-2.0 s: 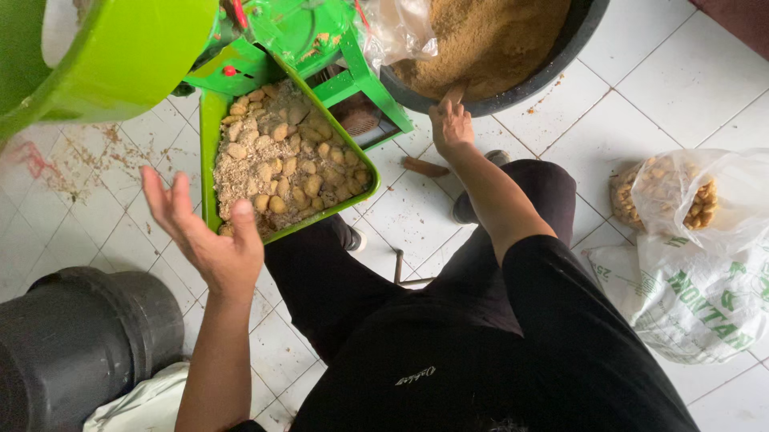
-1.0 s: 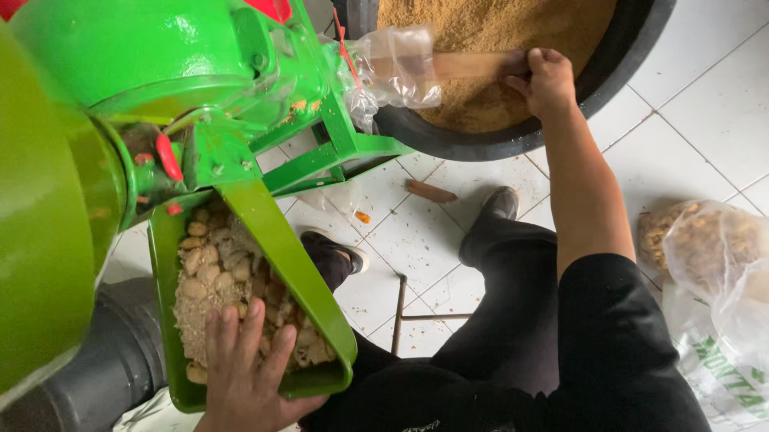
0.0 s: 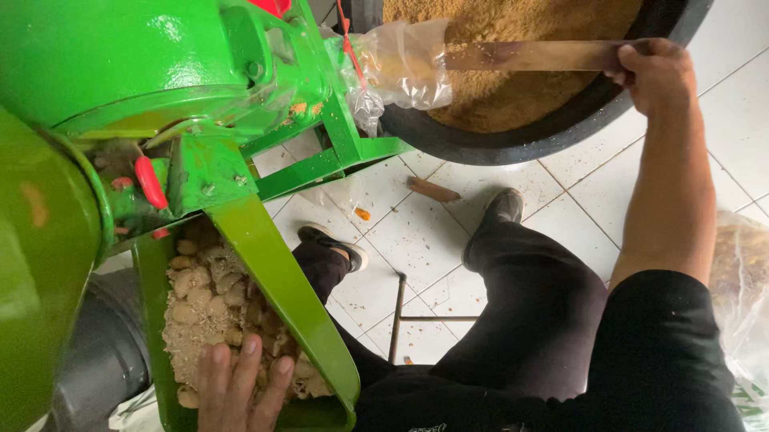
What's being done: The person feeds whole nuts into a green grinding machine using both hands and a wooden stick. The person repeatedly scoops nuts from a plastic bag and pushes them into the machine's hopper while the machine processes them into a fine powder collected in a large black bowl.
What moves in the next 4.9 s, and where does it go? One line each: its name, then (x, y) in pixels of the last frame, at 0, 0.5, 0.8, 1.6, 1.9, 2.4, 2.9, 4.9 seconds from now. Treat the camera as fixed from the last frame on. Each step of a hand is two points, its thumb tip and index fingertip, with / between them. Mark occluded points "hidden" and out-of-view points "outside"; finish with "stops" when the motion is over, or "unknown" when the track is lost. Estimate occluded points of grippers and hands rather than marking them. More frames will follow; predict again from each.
flat wooden stick: (543, 56) (470, 52) (427, 50) (419, 65) (416, 71) (412, 66) (577, 62) hidden
left hand: (300, 421)/(284, 364) (303, 413)/(281, 380) (305, 421)/(284, 380) (307, 428)/(293, 384) (300, 427)/(286, 383) (289, 412)/(288, 379) outside/(287, 381) (368, 393)/(313, 340)
right hand: (621, 45)/(619, 45) (364, 55)/(361, 55) (471, 36)/(471, 36) (369, 62)/(368, 61) (459, 57)/(458, 54) (442, 52)/(440, 51) (643, 58)/(649, 54) unknown

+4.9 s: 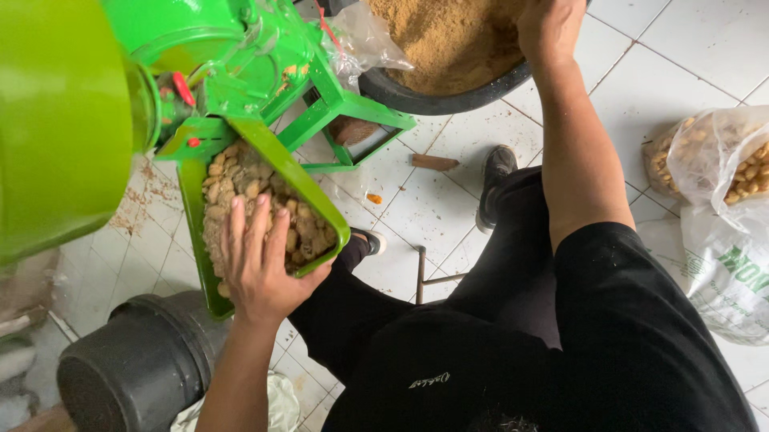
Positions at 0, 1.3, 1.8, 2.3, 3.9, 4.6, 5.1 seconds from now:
flat wooden stick: hidden (262, 223) (370, 86) hidden hidden hidden hidden
left hand: (331, 254)/(283, 210) (218, 75)/(206, 75) (187, 94)/(184, 94) (200, 84)/(206, 85) unknown

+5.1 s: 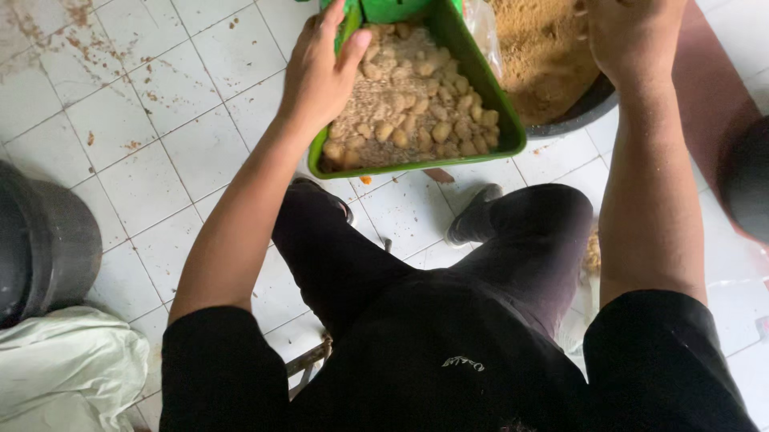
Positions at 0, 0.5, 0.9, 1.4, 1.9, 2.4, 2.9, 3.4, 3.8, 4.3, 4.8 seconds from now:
flat wooden stick: hidden (482, 92) (509, 75) (485, 93) (660, 58) (603, 59) (514, 50) (574, 73) (579, 74) (514, 51) (500, 42)
left hand: (359, 38)/(337, 3) (369, 108)/(344, 72) (383, 123)/(353, 89) (376, 127)/(343, 91) (402, 25)/(384, 21) (398, 41)/(386, 47) (404, 39)/(387, 72) (413, 43)/(415, 38) (421, 48)/(422, 44) (422, 42)/(423, 43) (423, 50)/(423, 42)
right hand: outside/(586, 3) (479, 118)/(487, 99) (463, 65)/(463, 63) (446, 94)/(443, 88) (746, 93)/(739, 92) (696, 79)/(712, 82) (540, 91)/(564, 78) (618, 125)/(648, 118) (622, 119)/(649, 115) (550, 115)/(572, 105) (527, 114)/(544, 100)

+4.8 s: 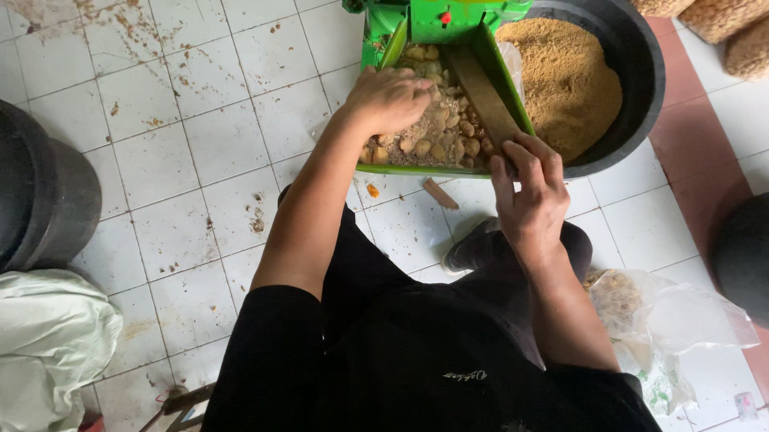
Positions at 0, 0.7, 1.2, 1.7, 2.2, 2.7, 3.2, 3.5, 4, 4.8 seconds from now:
flat wooden stick: (482, 98) (538, 137) (508, 122) (502, 117) (501, 109) (453, 88) (451, 97) (458, 90) (467, 103) (487, 105)
right hand: (501, 163)/(515, 152) (599, 183)/(614, 185) (533, 167)/(546, 165) (531, 166)/(546, 162) (526, 151)/(546, 145) (489, 127)/(509, 116) (487, 149)/(502, 140) (493, 138)/(508, 128) (496, 145)/(512, 136) (511, 161)/(522, 150)

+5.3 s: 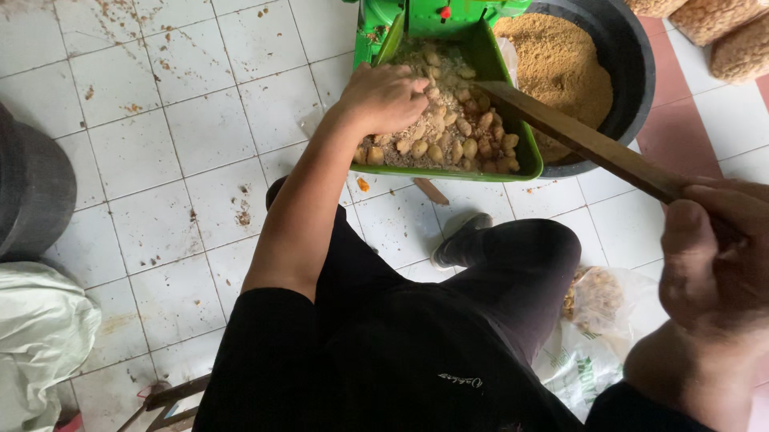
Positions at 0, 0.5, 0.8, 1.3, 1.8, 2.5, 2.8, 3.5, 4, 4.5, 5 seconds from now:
flat wooden stick: (579, 140) (542, 114) (512, 111) (484, 99) (490, 103) (465, 95) (478, 98) (496, 98) (479, 96) (464, 93) (488, 105)
right hand: (678, 210)/(690, 194) (603, 167)/(617, 163) (551, 160)/(574, 152) (508, 170)/(519, 153) (524, 178)/(534, 163) (490, 169)/(499, 149) (507, 163)/(516, 151) (530, 170)/(541, 160) (493, 167)/(500, 149) (486, 165)/(495, 145) (508, 172)/(518, 160)

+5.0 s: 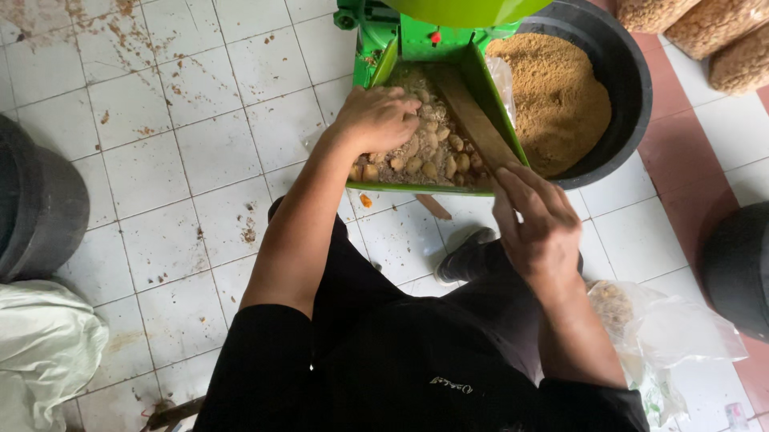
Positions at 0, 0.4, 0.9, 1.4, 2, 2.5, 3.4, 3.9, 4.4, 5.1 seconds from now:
flat wooden stick: (475, 122) (534, 156) (532, 156) (489, 132) (483, 120) (480, 117) (472, 119) (466, 120) (461, 120) (491, 134)
right hand: (497, 185)/(505, 174) (591, 219)/(602, 211) (577, 202)/(594, 191) (518, 188)/(526, 173) (504, 175)/(511, 161) (489, 174)/(496, 158) (493, 185)/(498, 165) (489, 179)/(497, 164) (477, 169)/(485, 152) (516, 197)/(524, 183)

